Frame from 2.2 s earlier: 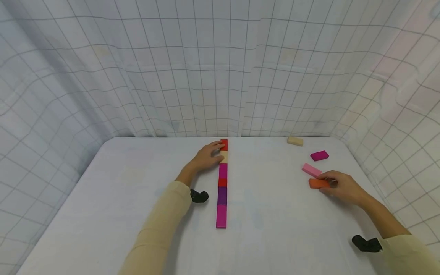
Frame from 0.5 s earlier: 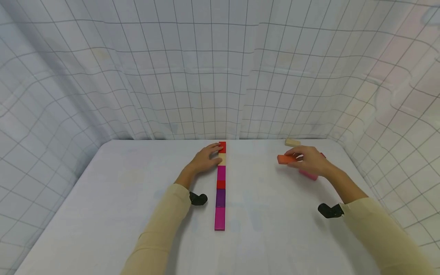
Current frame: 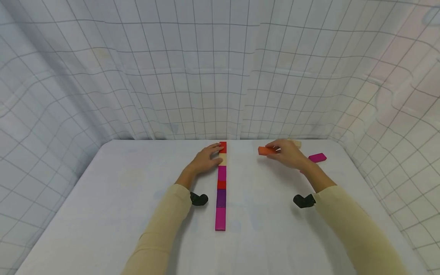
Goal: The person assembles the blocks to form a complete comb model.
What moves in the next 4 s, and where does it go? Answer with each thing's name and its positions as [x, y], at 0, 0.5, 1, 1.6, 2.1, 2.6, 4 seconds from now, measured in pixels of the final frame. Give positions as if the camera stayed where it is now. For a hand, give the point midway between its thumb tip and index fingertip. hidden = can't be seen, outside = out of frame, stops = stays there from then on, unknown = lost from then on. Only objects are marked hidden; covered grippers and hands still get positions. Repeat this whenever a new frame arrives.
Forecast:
orange block: [267, 150] [246, 149] [238, 147] [234, 146] stops
right hand: [259, 152] [240, 150] [231, 147] [227, 146] [227, 145] [226, 145] [256, 150]

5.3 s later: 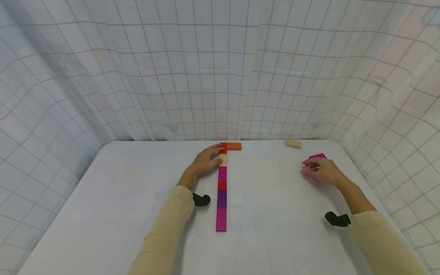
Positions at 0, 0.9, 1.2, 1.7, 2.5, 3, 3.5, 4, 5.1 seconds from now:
light pink block: [309, 173] [310, 172] [305, 166] [291, 158] [274, 155] [257, 154] [244, 154] [235, 157] [234, 155]
right hand: [295, 168] [298, 171] [292, 166] [279, 158] [262, 156] [246, 154] [234, 154] [224, 156] [223, 155]

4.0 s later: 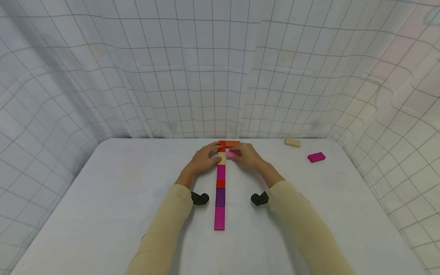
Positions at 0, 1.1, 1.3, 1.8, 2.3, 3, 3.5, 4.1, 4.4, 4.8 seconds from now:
right hand: [223, 154] [222, 154] [222, 154] [225, 151] [239, 148] [272, 144] [301, 149] [309, 159] stops

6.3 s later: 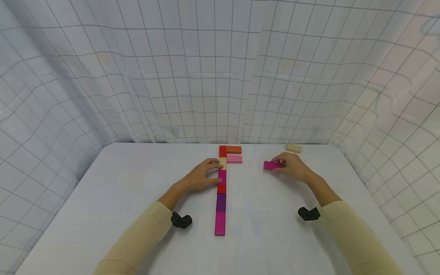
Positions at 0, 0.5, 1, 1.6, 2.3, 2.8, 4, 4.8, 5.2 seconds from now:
magenta block: [273, 165] [253, 169] [240, 171] [235, 171] stops
right hand: [266, 167] [245, 171] [232, 172] [227, 172] [226, 172] [227, 172] [282, 147] [289, 151] [290, 151]

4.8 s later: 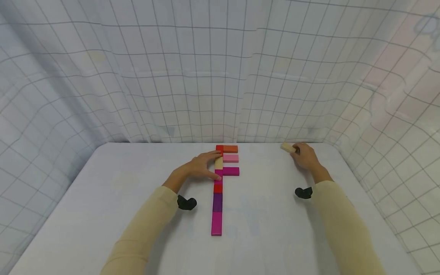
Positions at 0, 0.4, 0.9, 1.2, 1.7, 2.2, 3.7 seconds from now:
natural wood block: [289, 147] [288, 149] [284, 151] [278, 152] [263, 159] [255, 162] [234, 182]
right hand: [285, 149] [286, 150] [282, 152] [275, 153] [261, 159] [253, 161] [232, 182]

